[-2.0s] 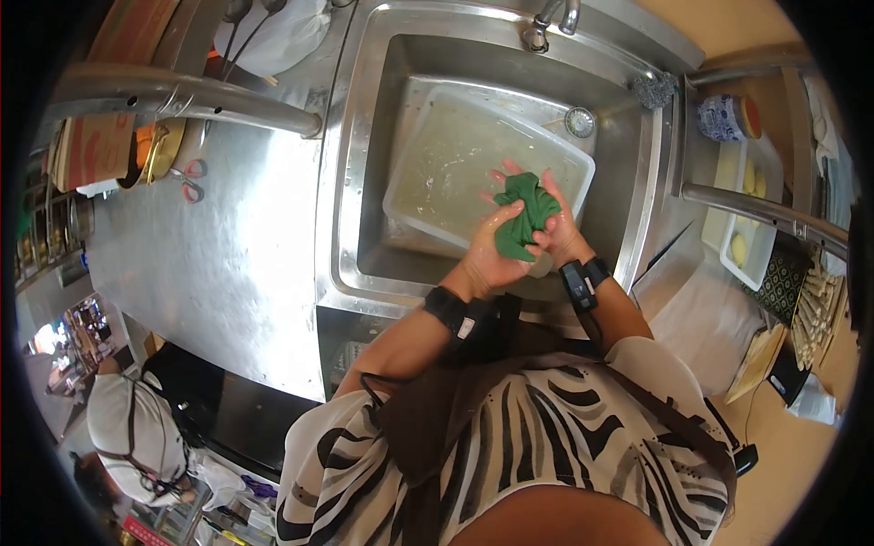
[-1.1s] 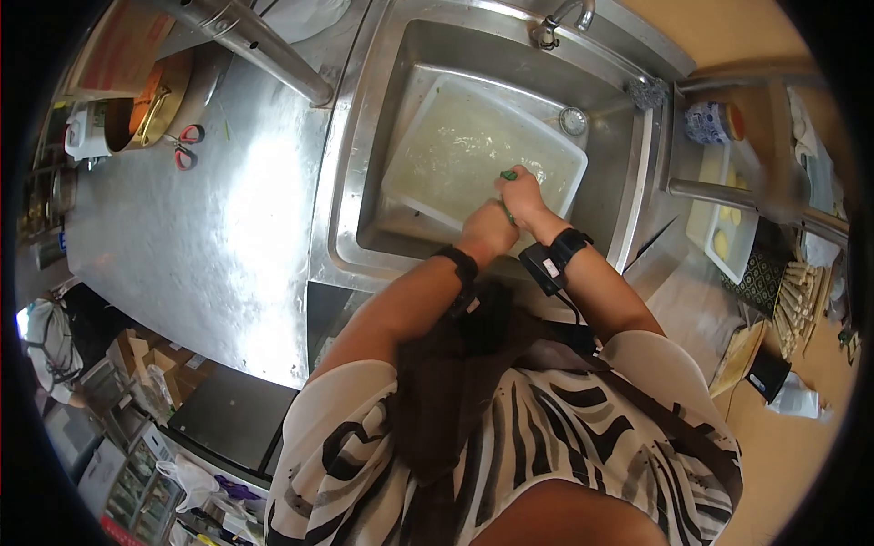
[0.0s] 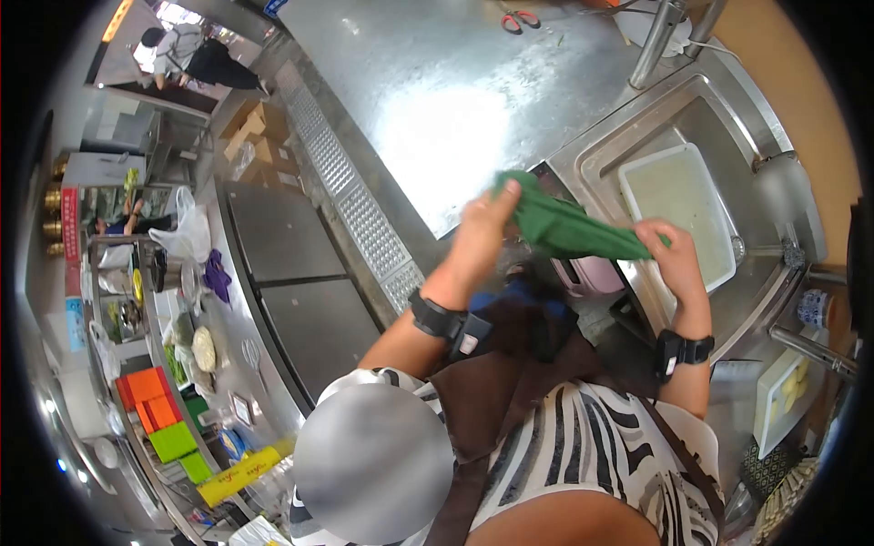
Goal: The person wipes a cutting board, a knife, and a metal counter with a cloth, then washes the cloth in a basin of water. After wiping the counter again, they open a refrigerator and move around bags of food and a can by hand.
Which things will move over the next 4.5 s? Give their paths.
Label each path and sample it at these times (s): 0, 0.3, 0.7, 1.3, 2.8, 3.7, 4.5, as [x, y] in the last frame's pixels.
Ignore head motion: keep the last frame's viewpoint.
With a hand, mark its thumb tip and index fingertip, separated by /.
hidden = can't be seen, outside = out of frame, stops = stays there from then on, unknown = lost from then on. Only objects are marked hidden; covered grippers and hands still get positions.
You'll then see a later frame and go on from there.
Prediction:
green cloth: [567, 227] [442, 153] [440, 165] [372, 72] outside [444, 78] [472, 53]
red-handled scissors: [516, 19] [516, 19] [516, 19] [516, 19] [516, 19] [516, 19] [538, 9]
left hand: [511, 182]/[528, 189] [343, 139]/[375, 126] [329, 238]/[340, 234] [276, 162]/[286, 163] [271, 41]/[276, 40] [392, 12]/[408, 1] [530, 16]/[535, 9]
right hand: [638, 231]/[636, 230] [563, 161]/[564, 156] [418, 199]/[446, 160] [362, 90]/[353, 73] [320, 2]/outside [422, 69]/[443, 57] [453, 34]/[471, 22]

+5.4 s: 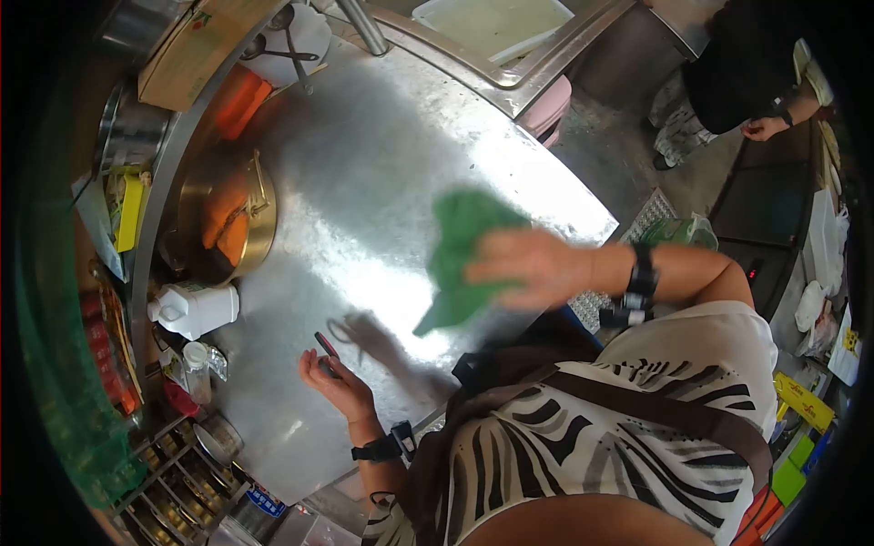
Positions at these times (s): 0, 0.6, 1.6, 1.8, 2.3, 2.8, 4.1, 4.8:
green cloth: [467, 253] [436, 72] [661, 233] [718, 312] [713, 285] [718, 174] [501, 27] [495, 0]
red-handled scissors: [328, 355] [358, 366] hidden hidden [348, 344] stops
left hand: [331, 360]/[319, 352] [361, 373]/[346, 364] [417, 295]/[403, 278] [468, 307]/[452, 280] [578, 253]/[549, 207] [586, 253]/[544, 206] outside/[518, 7] [473, 21]/[488, 20]
right hand: [505, 292]/[479, 271] [457, 88]/[447, 71] [661, 255]/[662, 236] [712, 331]/[717, 320] [718, 308]/[717, 300] [727, 172]/[719, 164] [528, 18]/[513, 26] outside

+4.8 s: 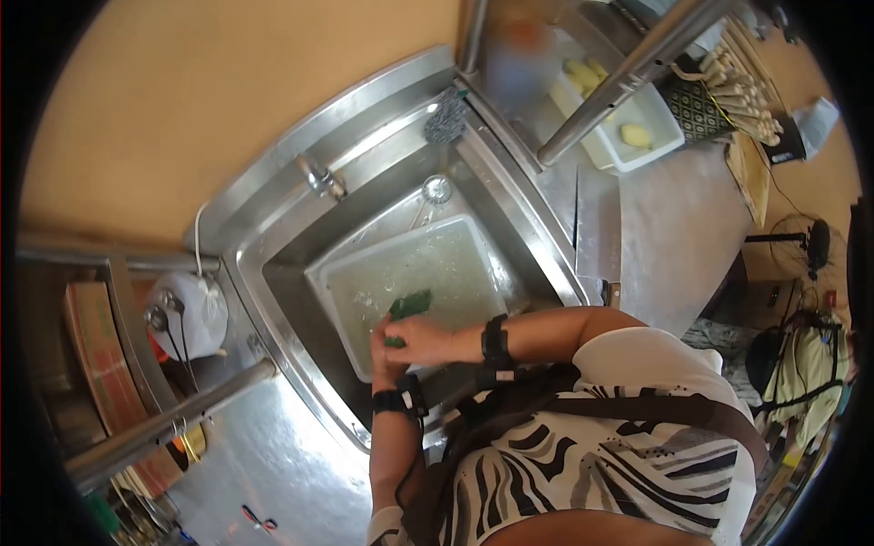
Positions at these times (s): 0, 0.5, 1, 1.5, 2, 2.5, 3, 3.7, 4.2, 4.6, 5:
green cloth: [407, 311] [416, 303] [422, 299] [416, 341] [439, 339] [425, 316] [436, 327] [436, 312] [352, 406] [329, 456] [322, 456]
left hand: [378, 323]/[400, 314] [399, 309]/[406, 303] [404, 327]/[420, 337] [399, 332]/[425, 328] [427, 329]/[443, 320] [454, 326]/[435, 321] [426, 323]/[449, 314] [459, 326]/[449, 325] [372, 411]/[371, 407] [346, 458]/[344, 454] [341, 457]/[336, 455]
right hand: [385, 352]/[391, 342] [421, 278]/[428, 283] [428, 305]/[430, 301] [403, 318]/[399, 296] [429, 308]/[416, 314] [407, 314]/[410, 304] [422, 285]/[399, 297] [420, 315]/[423, 305] [440, 370]/[435, 345] [447, 354]/[444, 352] [456, 353]/[451, 348]

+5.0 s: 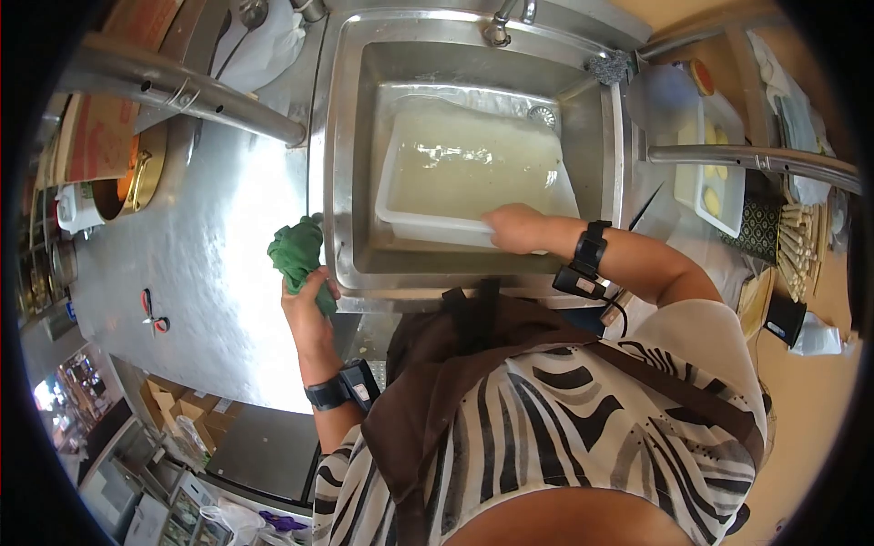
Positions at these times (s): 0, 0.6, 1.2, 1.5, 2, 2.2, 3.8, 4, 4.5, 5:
green cloth: [299, 257] [299, 256] [282, 267] [282, 264] [422, 207] [430, 223] [528, 320] [621, 338] [679, 340] [679, 344]
white plastic basin: [475, 175] [478, 190] [480, 128] [478, 137] [507, 166] stops
steel cleaver: [654, 221] [654, 221] [654, 221] [654, 221] [654, 221] [654, 221] [654, 221] [654, 221] [654, 221] [642, 245]
left hand: [321, 269]/[314, 265] [322, 266]/[311, 262] [297, 266]/[295, 261] [287, 263]/[292, 260] [382, 204]/[447, 207] [420, 228]/[459, 229] [544, 275]/[545, 223] [656, 308]/[658, 263] [682, 326]/[690, 306] [619, 300]/[618, 277]
right hand: [497, 238]/[492, 231] [505, 174]/[504, 171] [534, 146]/[546, 134] [491, 187]/[500, 173] [440, 154]/[402, 126] [415, 176]/[396, 171] [571, 334]/[619, 240] [662, 316]/[681, 248] [705, 326]/[711, 314] [663, 348]/[669, 342]

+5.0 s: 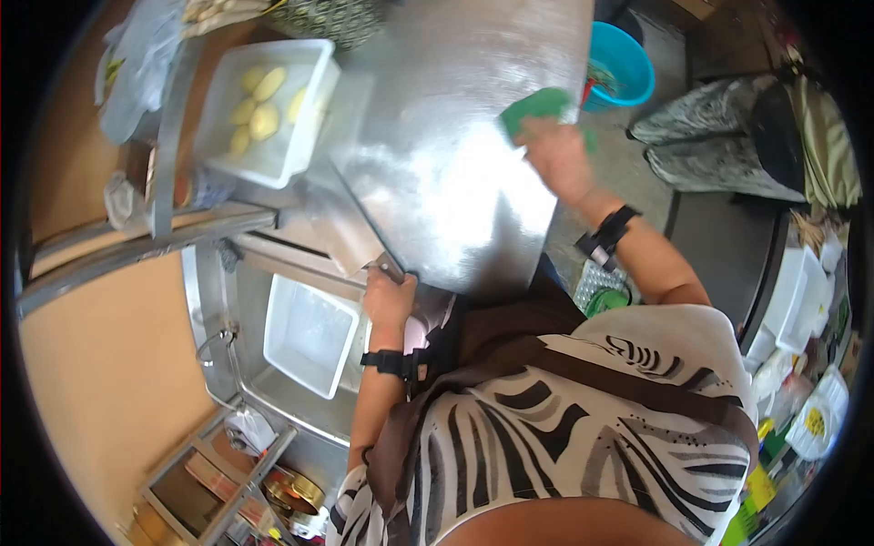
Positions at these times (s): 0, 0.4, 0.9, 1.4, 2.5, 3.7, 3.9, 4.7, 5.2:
green cloth: [539, 116] [412, 123] [314, 273] [255, 322] [298, 233] [409, 122] [357, 236] [337, 196] [491, 289]
steel cleaver: [358, 221] [344, 238] [371, 255] [367, 230] [305, 305] [295, 324] [303, 297] [306, 307] [328, 283]
left hand: [408, 275]/[380, 273] [394, 302]/[384, 299] [394, 333]/[380, 327] [382, 344]/[351, 313] [364, 405]/[348, 367] [368, 386]/[333, 366] [374, 363]/[341, 343] [379, 360]/[346, 347] [388, 343]/[355, 322]
right hand: [537, 155]/[528, 142] [426, 114]/[420, 98] [361, 253]/[346, 248] [333, 317]/[311, 306] [316, 169]/[306, 152] [442, 124]/[420, 106] [426, 246]/[395, 238] [365, 188]/[340, 164] [507, 319]/[484, 328]

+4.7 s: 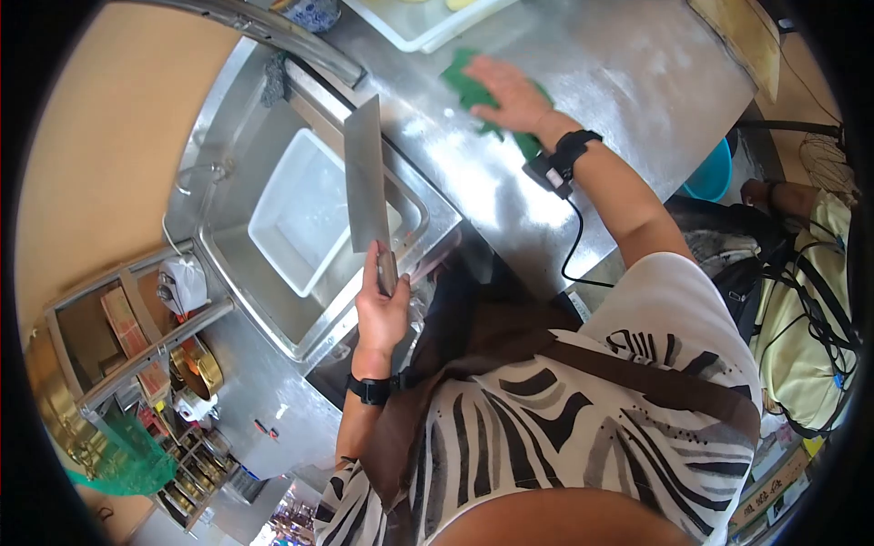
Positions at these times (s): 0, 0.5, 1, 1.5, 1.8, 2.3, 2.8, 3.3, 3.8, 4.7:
green cloth: [485, 93] [552, 266] [653, 108] [495, 179] [473, 206] [451, 249] [408, 469] hidden hidden hidden
steel cleaver: [366, 177] [406, 168] [446, 122] [445, 94] [436, 108] hidden hidden hidden hidden hidden
left hand: [404, 276]/[374, 244] [420, 263]/[400, 223] [436, 208]/[428, 171] [455, 169]/[440, 137] [432, 192]/[419, 165] [381, 402]/[365, 390] [443, 484]/[437, 480] [437, 496]/[433, 495] [441, 520]/[439, 520] [395, 524]/[395, 521]
right hand: [484, 106]/[477, 70] [533, 301]/[511, 298] [653, 123]/[653, 100] [525, 211]/[500, 198] [512, 223]/[484, 214] [441, 219]/[415, 194] [367, 438]/[368, 428] [336, 473]/[337, 466] [366, 490]/[360, 484] [341, 471]/[335, 467]

